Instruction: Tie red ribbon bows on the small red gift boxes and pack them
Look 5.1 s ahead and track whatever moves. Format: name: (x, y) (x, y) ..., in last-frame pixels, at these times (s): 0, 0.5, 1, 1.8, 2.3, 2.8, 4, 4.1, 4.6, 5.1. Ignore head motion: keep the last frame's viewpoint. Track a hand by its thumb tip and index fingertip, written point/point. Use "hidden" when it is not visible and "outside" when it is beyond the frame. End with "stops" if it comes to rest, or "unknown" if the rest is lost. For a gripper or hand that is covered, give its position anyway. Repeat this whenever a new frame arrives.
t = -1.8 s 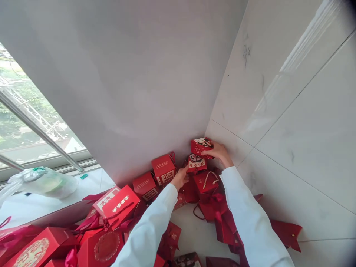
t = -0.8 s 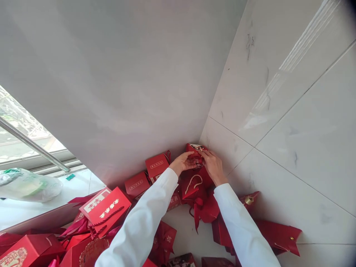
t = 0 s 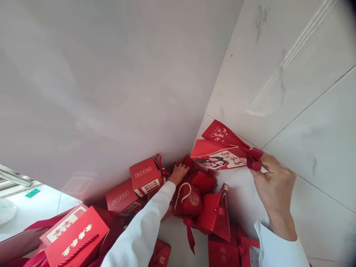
red couple-print gift box with ribbon handle: (221, 151) (206, 161) (187, 162) (193, 159) stops
small red box with gold medallion and rope handle: (188, 200) (192, 199) (194, 209) (181, 206) hidden hidden outside stops
plain red box with cut-out handle: (211, 214) (211, 214) (211, 214) (209, 217) (209, 218) outside (194, 192) (191, 189) stops
plain red box with cut-out handle: hidden hidden hidden (205, 196) (205, 196) (203, 199) (189, 209) (189, 209) (211, 204) (236, 196)
red floral gift box with gold handle: (224, 211) (224, 211) (224, 211) (224, 211) (224, 211) (224, 211) (224, 211) (224, 211) (232, 220) (240, 203)
left hand: (191, 172)/(191, 171) (193, 181)/(188, 175) (197, 234)/(187, 187) (188, 214)/(171, 185) unknown
right hand: (252, 159)/(244, 153) (227, 155)/(223, 150) (198, 154)/(200, 155) (216, 229)/(212, 206) (233, 217)/(220, 203) outside (198, 187)/(199, 182) (194, 186)/(196, 182) (239, 205)/(238, 195) (264, 208)/(257, 208)

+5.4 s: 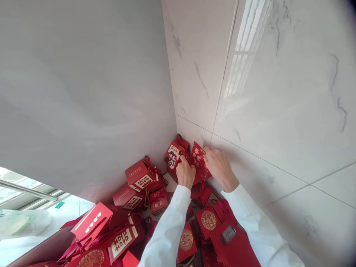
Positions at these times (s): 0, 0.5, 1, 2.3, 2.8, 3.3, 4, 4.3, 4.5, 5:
plain red box with cut-out handle: (186, 165) (186, 167) (193, 168) (194, 206) (194, 206) (197, 198) (209, 193) (208, 192) (208, 190) (210, 186)
plain red box with oval handle slot: (183, 211) (183, 211) (183, 211) outside outside outside (166, 243) (194, 197) (202, 192) (202, 194)
left hand: (189, 166)/(185, 160) (195, 173)/(191, 167) (192, 187)/(183, 173) outside unknown
right hand: (208, 155)/(207, 157) (199, 156)/(199, 151) (212, 170)/(212, 158) outside/(156, 265) outside (204, 200)/(206, 194) (210, 187)/(212, 183) (213, 185)/(210, 180) (207, 211)/(203, 195) (202, 197)/(202, 188)

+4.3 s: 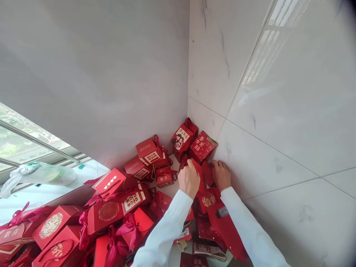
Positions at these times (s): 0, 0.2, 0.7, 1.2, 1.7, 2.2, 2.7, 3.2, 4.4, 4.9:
plain red box with cut-out handle: (183, 167) (183, 167) (183, 167) (183, 166) (186, 159) (186, 162) (183, 161) (188, 159) (194, 164) (194, 164)
plain red box with oval handle slot: (196, 175) (205, 172) (204, 175) (196, 175) (200, 175) (200, 177) (201, 177) (199, 174) (204, 179) (204, 179)
plain red box with clear window: (225, 222) (225, 222) (225, 222) (225, 222) (225, 222) (225, 222) (225, 222) (225, 222) (238, 228) (233, 237)
small red box with ribbon: hidden hidden hidden hidden hidden hidden hidden hidden (238, 197) (222, 198)
left hand: (193, 173)/(190, 166) (197, 170)/(194, 163) (200, 162)/(197, 159) (184, 174)/(179, 167) (190, 165)/(185, 165) (186, 165)/(181, 168) (186, 166)/(182, 170) (191, 165)/(189, 164) (239, 198)/(237, 189) (229, 203)/(223, 197)
right hand: (214, 169)/(213, 163) (206, 189)/(204, 175) (203, 178)/(203, 170) (202, 183)/(204, 177) (205, 180)/(208, 176) (208, 182)/(207, 181) (209, 182)/(207, 180) (206, 178)/(207, 177) (251, 242)/(268, 238) (255, 250)/(260, 246)

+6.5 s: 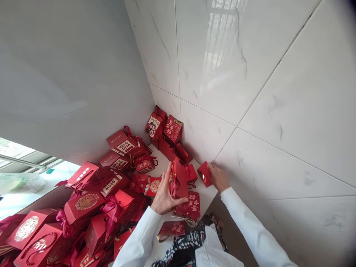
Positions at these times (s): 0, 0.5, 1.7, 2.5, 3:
plain red box with clear window: (179, 182) (195, 177) (202, 186) (185, 170) (184, 174)
small red box with ribbon: (190, 174) hidden (185, 192) (181, 191) (181, 194)
plain red box with gold stud: (205, 174) (196, 163) stops
left hand: (188, 197)/(171, 162) (206, 193)/(184, 163) (185, 204)/(193, 186) (195, 203)/(194, 195) (175, 237)/(177, 228)
right hand: (209, 172)/(206, 169) (206, 174)/(202, 169) (207, 181)/(206, 184) (190, 167)/(191, 166) (190, 220)/(185, 211)

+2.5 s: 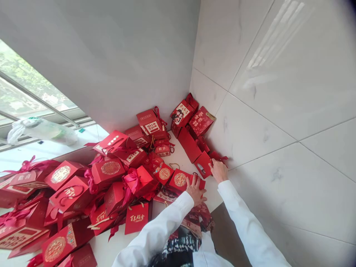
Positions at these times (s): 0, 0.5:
left hand: (209, 199)/(208, 191) (185, 223)/(188, 216)
right hand: (211, 163)/(211, 163) (203, 213)/(199, 204)

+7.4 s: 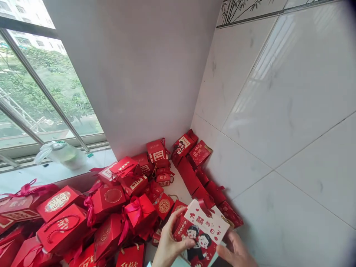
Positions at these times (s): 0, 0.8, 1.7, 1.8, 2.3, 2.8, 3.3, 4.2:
white and red couple-print gift box: (200, 234) (212, 166) (217, 169) stops
red floral gift box with gold handle: hidden outside (173, 266) (177, 266) (228, 184) stops
red couple-print gift box with gold handle: hidden (167, 238) (167, 238) (167, 238) (171, 242) (169, 242) (179, 254) (247, 210)
left hand: (195, 241)/(188, 208) outside/(149, 256) outside (173, 258)/(175, 261) (175, 247)/(176, 240) (158, 259)/(165, 231) (174, 241)/(175, 236) outside
right hand: (214, 238)/(208, 222) (218, 166)/(217, 168) outside/(172, 259) (186, 256)/(182, 262) (242, 180)/(240, 184) (243, 189)/(243, 181) (191, 241)/(189, 248) (268, 216)/(278, 206)

